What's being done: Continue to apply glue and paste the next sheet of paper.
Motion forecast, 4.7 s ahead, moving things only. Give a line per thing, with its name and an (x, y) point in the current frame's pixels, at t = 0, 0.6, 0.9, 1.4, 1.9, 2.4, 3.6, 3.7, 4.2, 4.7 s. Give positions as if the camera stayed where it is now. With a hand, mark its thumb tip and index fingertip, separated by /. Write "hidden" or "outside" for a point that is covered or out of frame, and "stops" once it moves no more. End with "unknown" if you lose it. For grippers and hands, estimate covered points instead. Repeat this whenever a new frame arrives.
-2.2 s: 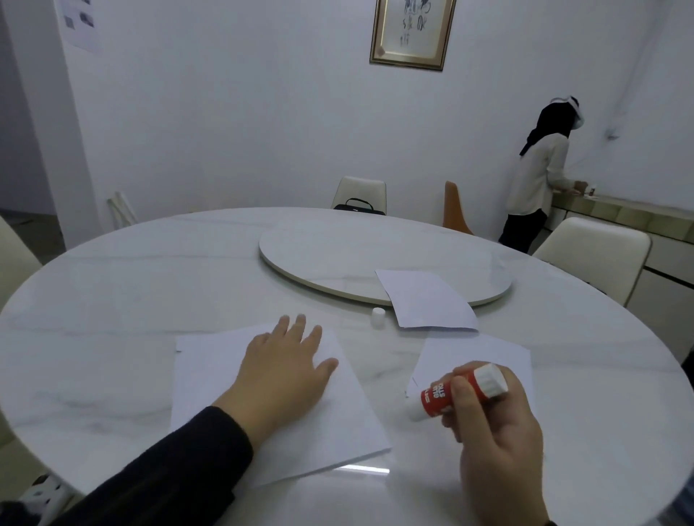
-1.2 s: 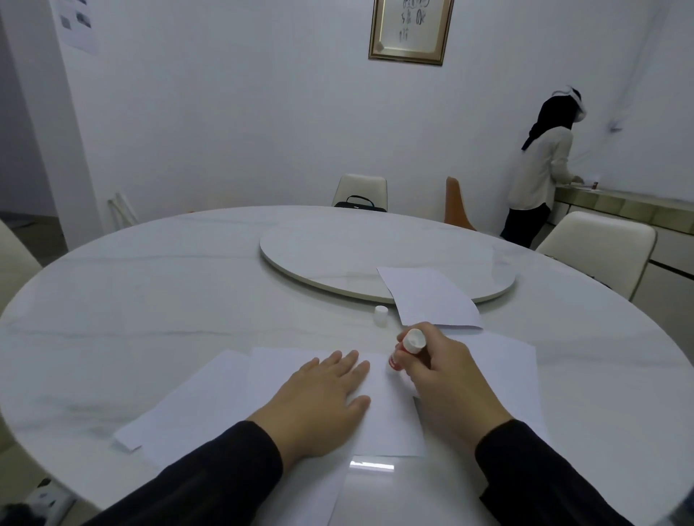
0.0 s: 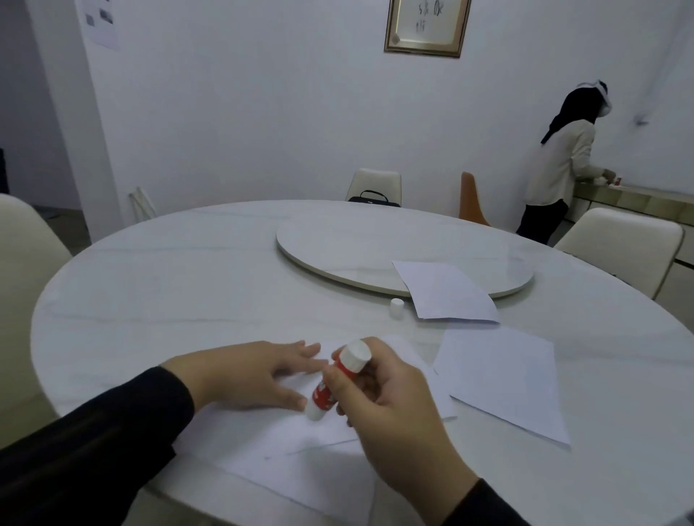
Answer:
red and white glue stick: (335, 381) (334, 398) (413, 382) (475, 281) (370, 265) (380, 293) stops
white paper sheet: (342, 397) (364, 391) stops
white paper sheet with a nicked corner: (501, 377) (501, 377) (501, 377) (501, 377) (501, 377) (501, 377) (548, 337) (547, 320) (375, 314) (360, 352)
left hand: (313, 412)/(342, 371) (311, 413)/(338, 363) (308, 412)/(336, 361) (318, 408)/(343, 366) (334, 405)/(351, 367) (327, 388)/(345, 358) (324, 372)/(341, 358) (319, 345)/(336, 339) (279, 321)/(291, 316) (272, 360)/(268, 359)
right hand: (325, 369)/(330, 375) (325, 385)/(333, 395) (405, 369)/(412, 384) (482, 280)/(483, 281) (372, 276)/(367, 269) (363, 312)/(381, 292) (577, 341)/(580, 351) (601, 318)/(603, 325) (449, 312)/(449, 314) (425, 350)/(429, 357)

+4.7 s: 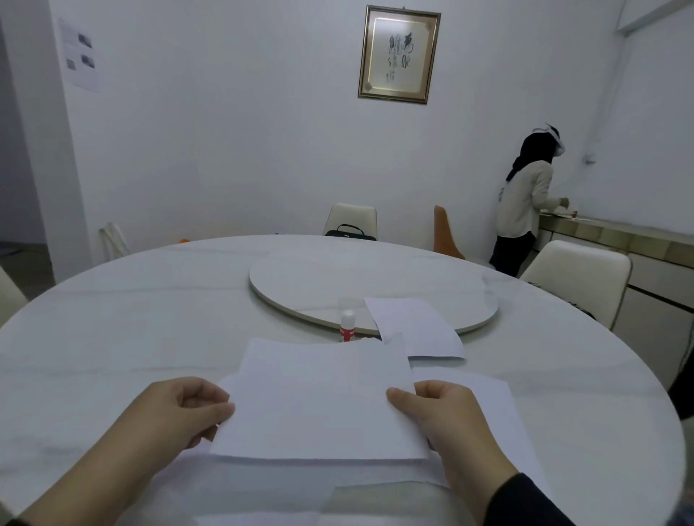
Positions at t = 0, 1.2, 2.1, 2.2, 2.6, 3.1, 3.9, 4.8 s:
white paper sheet with a nicked corner: (321, 399) (317, 428) (313, 436) (314, 436) (322, 432) (322, 432) (322, 432) (332, 428)
left hand: (231, 412)/(228, 411) (230, 446)/(223, 451) (232, 454)/(228, 444) (231, 450)/(231, 443) (325, 446)/(322, 376) (320, 455)/(323, 385) (304, 436)/(268, 371) (302, 429)/(269, 369)
right hand: (387, 394)/(391, 401) (383, 422)/(394, 430) (381, 425)/(397, 421) (389, 404)/(410, 385) (331, 461)/(330, 375) (334, 469)/(342, 381) (335, 460)/(357, 376) (366, 395)/(374, 385)

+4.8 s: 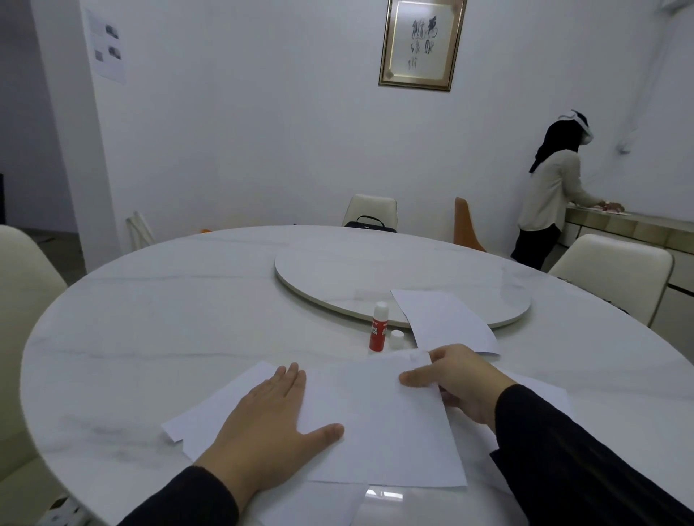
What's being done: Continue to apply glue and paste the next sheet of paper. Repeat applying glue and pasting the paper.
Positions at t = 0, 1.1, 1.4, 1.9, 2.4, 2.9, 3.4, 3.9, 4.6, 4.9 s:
red and white glue stick: (378, 329) (378, 329) (378, 329) (379, 325) (383, 314) (363, 343) (405, 426) (511, 377) (396, 367) (396, 381)
white paper sheet: (255, 447) (255, 447) (291, 417) (310, 427) (339, 438) (337, 441) (337, 441) (318, 431) (301, 435) (302, 433)
white paper sheet with a nicked corner: (371, 421) (445, 314) (446, 320) stops
left hand: (339, 420)/(302, 358) (325, 395)/(314, 352) (323, 395)/(308, 351) (321, 394)/(308, 353) (351, 394)/(349, 355) (350, 394)/(347, 356) (348, 395)/(346, 357) (332, 380)/(318, 348) (378, 447)/(377, 386) (369, 432)/(376, 386)
right hand: (402, 388)/(408, 378) (476, 319)/(482, 327) (460, 295)/(509, 305) (371, 331)/(376, 329) (375, 314)/(380, 314) (363, 340)/(362, 344) (399, 419)/(397, 420) (522, 361)/(500, 354) (394, 361)/(396, 353) (396, 377)/(397, 374)

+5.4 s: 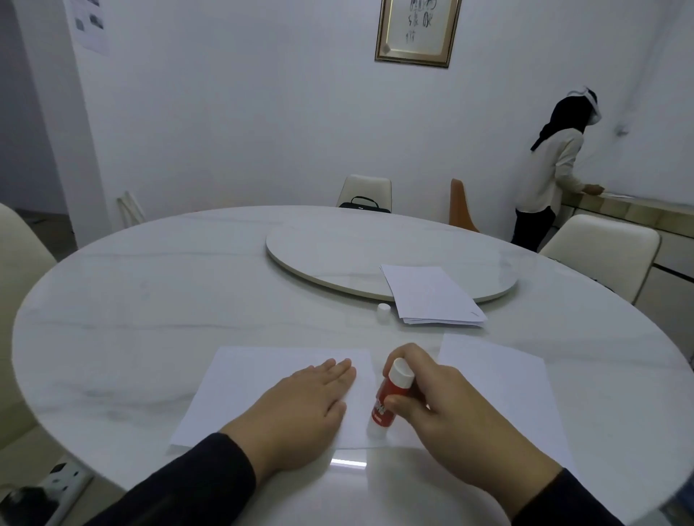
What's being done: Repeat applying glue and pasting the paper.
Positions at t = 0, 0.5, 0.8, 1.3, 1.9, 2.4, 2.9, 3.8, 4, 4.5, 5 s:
red and white glue stick: (391, 395) (451, 361) (395, 321) (374, 350) (419, 477) (467, 373) (391, 360) (505, 289) (415, 286) (380, 310) (380, 310)
white paper sheet: (290, 397) (287, 418) (322, 420) (319, 426) (319, 426) (295, 408) (292, 409) (321, 406) stops
white paper sheet: (501, 396) (501, 396) (501, 396) (501, 396) (501, 396) (501, 396) (501, 396) (501, 396) (501, 396) (501, 396) (540, 420)
left hand: (347, 393)/(362, 356) (335, 402)/(351, 360) (355, 377)/(342, 342) (352, 384)/(357, 346) (347, 383)/(345, 348) (344, 423)/(332, 362) (359, 408)/(364, 361) (376, 401)/(371, 357) (385, 397)/(376, 353) (383, 399)/(376, 348) (402, 384)/(390, 353)
right hand: (382, 387)/(386, 378) (447, 362)/(453, 350) (391, 319)/(393, 314) (375, 352)/(373, 346) (416, 472)/(406, 449) (459, 375)/(464, 359) (391, 361)/(390, 359) (504, 306)/(511, 296) (399, 300)/(412, 278) (406, 316)/(427, 306) (515, 405)/(536, 396)

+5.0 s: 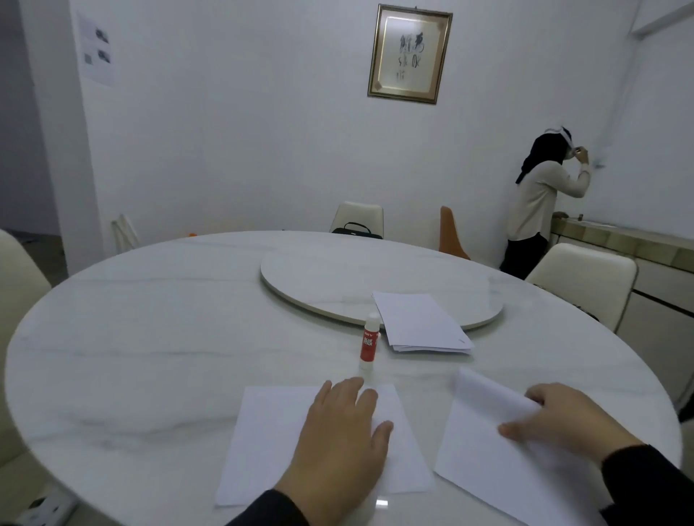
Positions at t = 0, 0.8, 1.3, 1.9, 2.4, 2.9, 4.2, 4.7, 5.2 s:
white paper sheet: (520, 447) (358, 384) (334, 423) (333, 435) (333, 437) (333, 436) (357, 481) stops
left hand: (391, 412)/(380, 381) (290, 390)/(287, 378) (252, 424)/(241, 417) (244, 432)/(239, 433) (246, 442)/(244, 438) (246, 446)/(251, 439) (323, 418)/(318, 359) (307, 463)/(289, 377) (312, 460)/(301, 374)
right hand: (500, 433)/(520, 423) (421, 400)/(402, 389) (406, 428)/(415, 441) (406, 443)/(424, 460) (407, 444)/(418, 456) (405, 443)/(418, 454) (332, 438)/(336, 365) (335, 464)/(360, 383) (407, 418)/(420, 373)

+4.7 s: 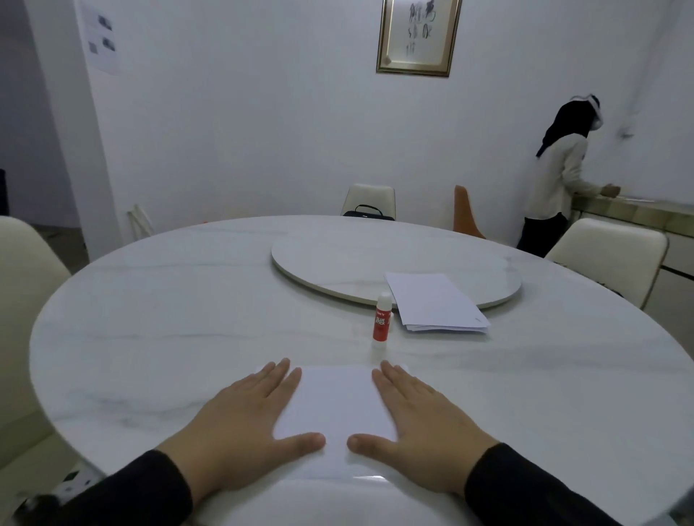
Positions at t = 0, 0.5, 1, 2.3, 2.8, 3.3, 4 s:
white paper sheet with a nicked corner: (435, 300) (435, 300) (433, 296) (373, 386) (371, 389) (370, 394) (366, 404)
left hand: (320, 439)/(300, 356) (325, 437)/(313, 354) (339, 414)/(329, 346) (298, 381)/(297, 358) (294, 386)/(292, 354) (291, 389)/(291, 365) (282, 407)/(284, 375)
right hand: (348, 440)/(373, 362) (420, 395)/(435, 352) (439, 318)/(439, 317) (443, 373)/(442, 377) (442, 381)/(442, 380) (442, 384)/(443, 383) (442, 390)/(439, 387)

